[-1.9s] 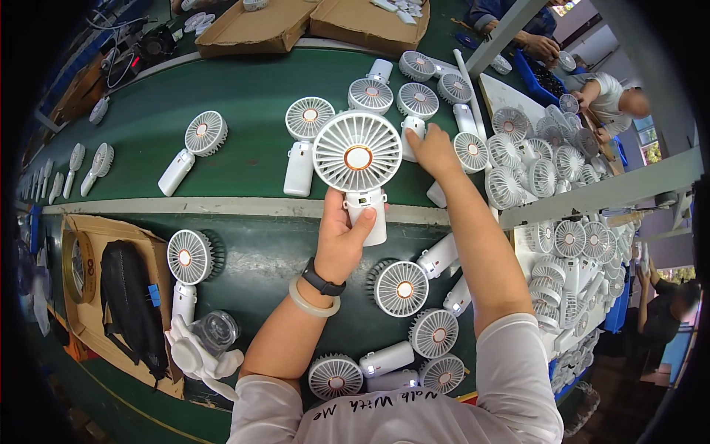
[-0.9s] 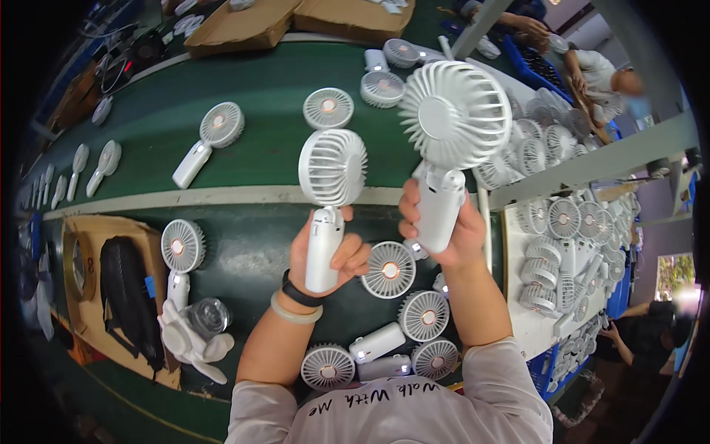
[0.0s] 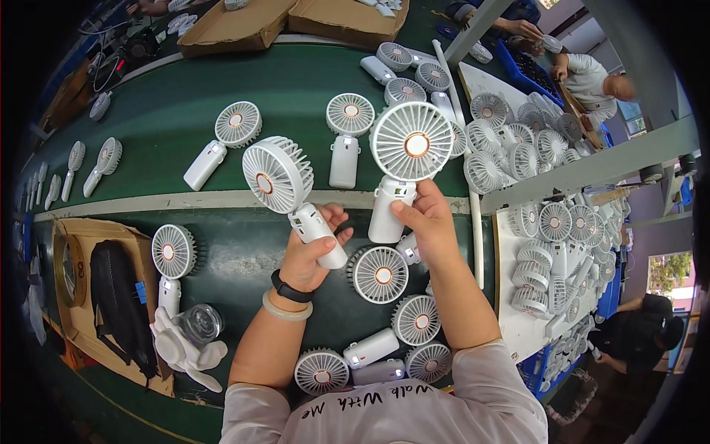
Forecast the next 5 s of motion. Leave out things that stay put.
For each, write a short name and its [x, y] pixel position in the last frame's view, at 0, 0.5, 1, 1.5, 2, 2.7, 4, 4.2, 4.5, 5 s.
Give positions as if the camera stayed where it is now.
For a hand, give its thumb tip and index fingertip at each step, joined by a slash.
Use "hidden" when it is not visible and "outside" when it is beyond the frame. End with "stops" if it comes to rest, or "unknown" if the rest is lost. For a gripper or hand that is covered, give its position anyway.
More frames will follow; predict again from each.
white handheld fan: [292, 200] [299, 203] [304, 207] [296, 204] [286, 205] [280, 214] [309, 224] [394, 169] [449, 182] [593, 311]
white handheld fan: [405, 166] [408, 171] [415, 171] [322, 174] [317, 181] [312, 187] [317, 186] [432, 180] [483, 201] [596, 318]
white handheld fan: [348, 135] [348, 135] [348, 135] [396, 137] [417, 160] [408, 181] [355, 161] [500, 208] [546, 242] [606, 331]
left hand: [332, 243]/[326, 207] [342, 251]/[329, 186] [345, 261]/[338, 189] [342, 247]/[331, 198] [329, 255]/[330, 201] [337, 267]/[332, 201] [353, 266]/[342, 212] [336, 228]/[333, 200] [334, 226]/[336, 206] [326, 220]/[327, 201]
right hand: [393, 207]/[395, 172] [395, 210]/[397, 177] [397, 209]/[401, 177] [380, 168]/[406, 149] [441, 188]/[396, 180] [388, 215]/[389, 180] [353, 266]/[365, 194] [492, 230]/[432, 190] [534, 254]/[490, 209] [591, 325]/[591, 312]

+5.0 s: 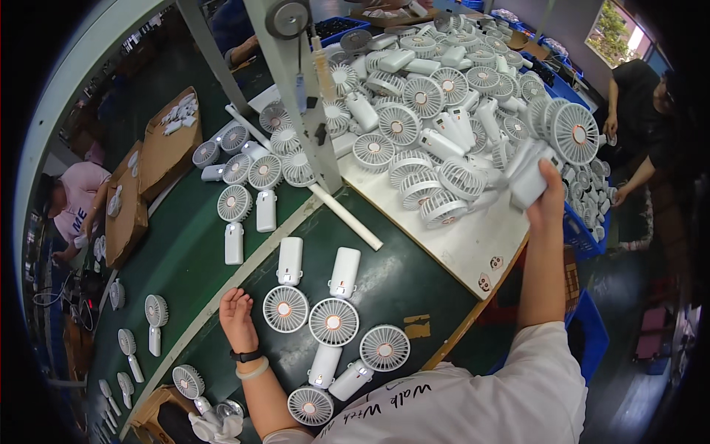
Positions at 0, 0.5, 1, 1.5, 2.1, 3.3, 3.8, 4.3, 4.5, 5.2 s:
white handheld fan: [535, 144] [520, 146] [526, 149] [527, 148] [539, 154] [539, 173] [509, 193] hidden hidden hidden
white handheld fan: [546, 147] [521, 128] [527, 141] [527, 140] [539, 145] [542, 169] [513, 187] hidden hidden hidden
white handheld fan: [560, 150] [524, 112] [527, 133] [526, 132] [537, 136] [544, 164] [517, 181] hidden hidden hidden
white handheld fan: [234, 219] [234, 219] [238, 213] [215, 246] [213, 263] [219, 294] [219, 292] [204, 298] [202, 302] [204, 305]
white handheld fan: [155, 321] [155, 321] [155, 321] [155, 321] [155, 321] [155, 321] [155, 321] [190, 257] [188, 243] [175, 265]
left hand: [241, 300]/[234, 288] [242, 287]/[235, 276] [245, 239]/[226, 226] [213, 273]/[228, 257] [219, 292]/[234, 272] [240, 305]/[233, 287] [239, 304]/[229, 288] [224, 306]/[215, 293] [221, 310]/[213, 296] [245, 310]/[235, 300]
right hand: [542, 161]/[534, 148] [524, 119]/[518, 122] [537, 134]/[540, 132] [536, 145]/[547, 144] [548, 146]/[550, 142] [559, 168]/[551, 164] [531, 166]/[530, 152] [203, 275]/[195, 268] [201, 270]/[200, 258] [226, 239]/[213, 257]

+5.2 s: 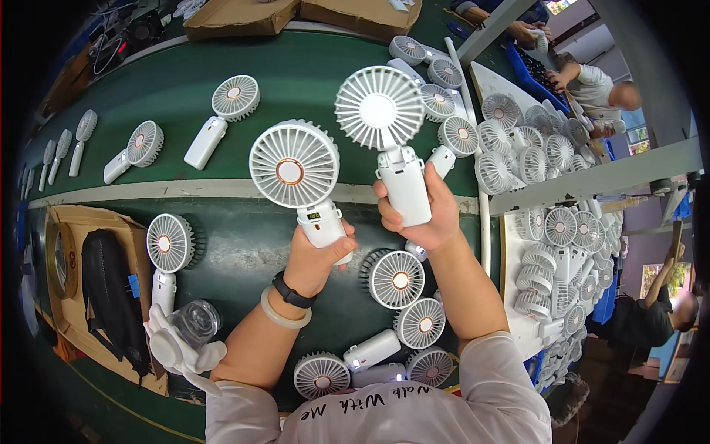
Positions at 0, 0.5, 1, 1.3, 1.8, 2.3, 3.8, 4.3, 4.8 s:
white handheld fan: [303, 189] [289, 195] [295, 196] [305, 197] [286, 200] [284, 197] [285, 203] [330, 225] [396, 142]
white handheld fan: [389, 138] [393, 164] [397, 166] [372, 167] [326, 171] [330, 175] [337, 186] [340, 183] [525, 181]
white handheld fan: [429, 95] [429, 95] [429, 95] [429, 95] [411, 97] [366, 119] [406, 167] [315, 150] [466, 169]
left hand: [351, 241]/[339, 216] [345, 245]/[335, 207] [346, 250]/[338, 195] [347, 254]/[344, 196] [337, 251]/[329, 202] [337, 247]/[323, 195] [339, 257]/[331, 202] [361, 279]/[357, 216] [337, 231]/[329, 195]
right hand: [432, 170]/[384, 161] [378, 205]/[379, 173] [374, 204]/[376, 176] [362, 220]/[364, 190] [391, 120]/[423, 94] [390, 152]/[394, 120] [392, 204]/[394, 174] [335, 273]/[340, 195] [487, 190]/[424, 164]

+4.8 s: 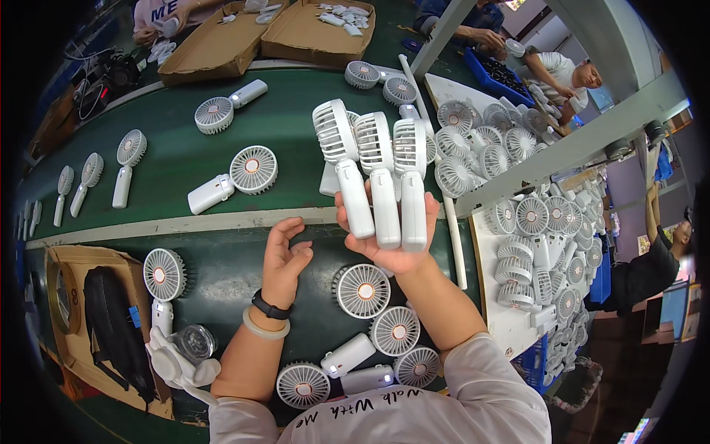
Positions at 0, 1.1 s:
white handheld fan: [344, 164] [459, 75]
white handheld fan: [379, 174] [468, 77]
white handheld fan: [412, 178] [475, 78]
left hand: [309, 251]/[299, 219] [314, 266]/[307, 239]
right hand: [436, 193]/[371, 180] [453, 62]/[448, 64]

